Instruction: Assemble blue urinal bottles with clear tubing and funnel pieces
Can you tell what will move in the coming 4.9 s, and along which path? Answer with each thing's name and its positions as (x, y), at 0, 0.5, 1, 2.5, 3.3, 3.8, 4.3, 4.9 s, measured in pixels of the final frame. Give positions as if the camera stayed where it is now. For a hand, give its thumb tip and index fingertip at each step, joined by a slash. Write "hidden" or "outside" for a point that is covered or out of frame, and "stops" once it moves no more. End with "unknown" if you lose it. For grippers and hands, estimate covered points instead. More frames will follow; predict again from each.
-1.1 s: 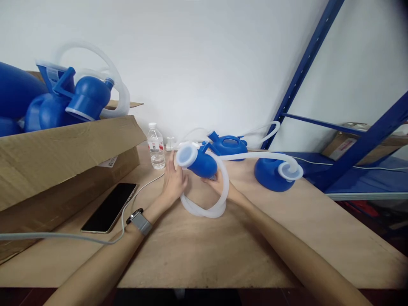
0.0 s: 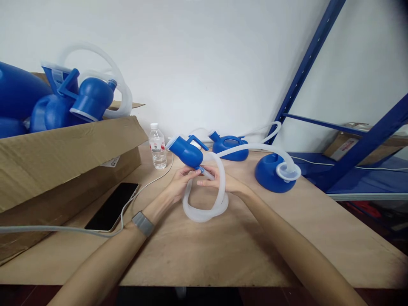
blue funnel piece with handle: (186, 151) (172, 150) (197, 159) (231, 162) (226, 169) (251, 179) (273, 188) (253, 170)
blue urinal bottle: (275, 173) (273, 174) (274, 175) (297, 170) (291, 166) (289, 164) (288, 162) (276, 154)
clear corrugated tube: (221, 187) (218, 199) (220, 187) (258, 187) (271, 166) (265, 159) (261, 154) (257, 148)
blue urinal bottle: (230, 148) (230, 148) (230, 148) (230, 148) (230, 148) (231, 146) (212, 148) (198, 161)
clear corrugated tube: (256, 133) (256, 133) (256, 133) (256, 133) (256, 133) (256, 133) (239, 133) (226, 134)
white bottle cap with tether: hidden hidden hidden hidden hidden (211, 132) (198, 130) (183, 141)
left hand: (201, 170)/(201, 169) (194, 162)/(195, 159) (194, 167)/(187, 152) (204, 191)/(205, 172) (206, 158)/(203, 152) (219, 135)/(213, 129) (204, 132)/(198, 122) unknown
right hand: (197, 181)/(191, 170) (195, 175)/(194, 155) (214, 157)/(210, 150) (253, 165)/(248, 157) (269, 191)/(264, 170) unknown

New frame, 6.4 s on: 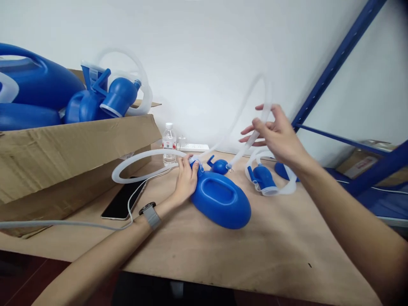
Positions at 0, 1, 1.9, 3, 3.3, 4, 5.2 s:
blue urinal bottle: (221, 199) (229, 170) stops
clear corrugated tube: (237, 119) (256, 147) (254, 123) (295, 191) (295, 188) (292, 188) (289, 139)
blue funnel piece with handle: (220, 167) (213, 146) (213, 168) (216, 200) (213, 197) (215, 195) (213, 189)
translucent round lid: hidden (195, 138) (196, 159) hidden hidden (197, 182) (195, 181)
white bottle cap with tether: (192, 159) hidden hidden (206, 153) stops
left hand: (195, 162)/(194, 156) (188, 147)/(198, 151) (195, 158)/(198, 156) (206, 189)/(205, 195) (199, 177)/(201, 188) (201, 180)/(204, 184) (203, 180)/(201, 184)
right hand: (253, 116)/(255, 110) (263, 158)/(265, 159) (263, 159)/(263, 157) (209, 205)/(213, 192) (206, 203)/(211, 189) (208, 211)/(226, 175) (211, 201)/(209, 186)

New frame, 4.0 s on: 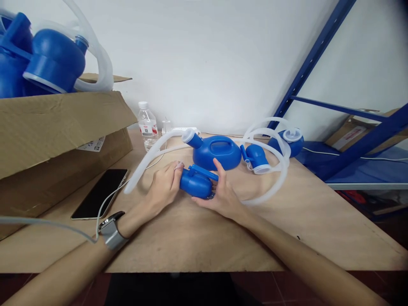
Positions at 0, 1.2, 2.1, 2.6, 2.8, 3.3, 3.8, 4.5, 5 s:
clear corrugated tube: (284, 166) (283, 108) (277, 155) (278, 157) (277, 156) (280, 150) (277, 152) stops
blue funnel piece with handle: (196, 183) (195, 175) (196, 181) (196, 180) (200, 175) (212, 172) (207, 183) (216, 164) (201, 182)
translucent round lid: (179, 169) (177, 168) (175, 174) (179, 177) (173, 161) (180, 165) stops
white plastic ring: hidden hidden hidden (182, 178) (184, 168) (196, 168) (190, 183) (183, 173) hidden
left hand: (182, 166)/(188, 170) (186, 165)/(185, 170) (182, 167)/(182, 170) (182, 158)/(181, 166) (168, 145)/(170, 154) (185, 166)/(181, 160) (197, 185)/(185, 190) (188, 177)/(180, 178) (200, 192)/(199, 159)
right hand: (194, 198)/(212, 158) (198, 187)/(194, 171) (193, 191)/(196, 167) (194, 191)/(196, 166) (193, 190)/(199, 165) (210, 181)/(215, 160) (206, 194)/(203, 170) (212, 176)/(218, 156) (207, 196)/(204, 169)

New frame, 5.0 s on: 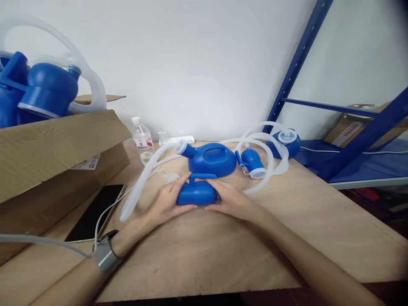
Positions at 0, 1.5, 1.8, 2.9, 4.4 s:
clear corrugated tube: (270, 156) (254, 148) (252, 146) (254, 143) (252, 136)
blue funnel piece with handle: (196, 193) (188, 186) (189, 185) (192, 189) (206, 197)
left hand: (196, 204)/(192, 169) (190, 195)/(183, 177) (188, 186)/(184, 182) (189, 200)/(189, 176) (194, 205)/(205, 204)
right hand: (205, 207)/(200, 178) (218, 183)/(211, 184) (219, 181)/(213, 181) (221, 188)/(211, 180) (224, 196)/(217, 198)

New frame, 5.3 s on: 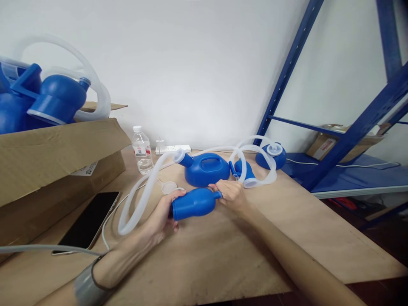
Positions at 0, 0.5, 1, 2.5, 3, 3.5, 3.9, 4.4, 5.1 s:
clear corrugated tube: (239, 152) (239, 152) (243, 149) (133, 178) (128, 212) (111, 209) (109, 199) (106, 213) (106, 213)
blue funnel piece with handle: (194, 203) (196, 201) (186, 198) (198, 200) stops
white bottle cap with tether: (179, 156) (179, 156) (179, 156) (177, 157) (175, 152) (165, 159) (170, 158) (178, 155) (169, 162)
left hand: (185, 189)/(187, 196) (189, 211)/(192, 195) (186, 204)/(185, 186) (177, 154)/(169, 164) (167, 146)/(165, 157) (180, 173)/(176, 178) (178, 140)/(177, 160) (179, 153)/(176, 157) (185, 155)/(171, 164)
right hand: (210, 185)/(217, 195) (218, 194)/(221, 203) (210, 197)/(209, 189) (190, 154)/(192, 158) (190, 154)/(192, 157) (190, 154)/(192, 157) (190, 155)/(191, 157) (190, 155)/(191, 158) (189, 156)/(189, 161)

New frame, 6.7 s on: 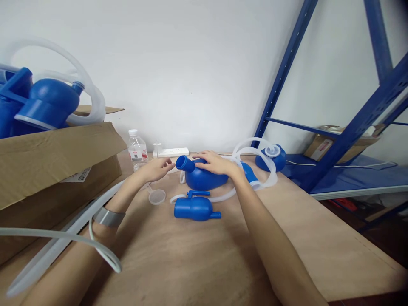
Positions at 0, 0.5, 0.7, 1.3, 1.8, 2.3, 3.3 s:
clear corrugated tube: (73, 229) (49, 223) (47, 227) (28, 238) (40, 236) (56, 224) (86, 257)
blue funnel piece with handle: (194, 207) (190, 205) (199, 207) (216, 227) (213, 217) (215, 210) (202, 220)
left hand: (176, 164)/(171, 168) (170, 189)/(162, 173) (174, 174)/(165, 162) (183, 156)/(173, 151) (182, 159)/(172, 154) (170, 175)/(164, 171) (185, 203)/(189, 195)
right hand: (196, 164)/(192, 157) (199, 228)/(181, 194) (206, 220)/(190, 193) (233, 247)/(204, 207) (222, 234)/(205, 207) (225, 230)/(206, 194) (214, 242)/(196, 203)

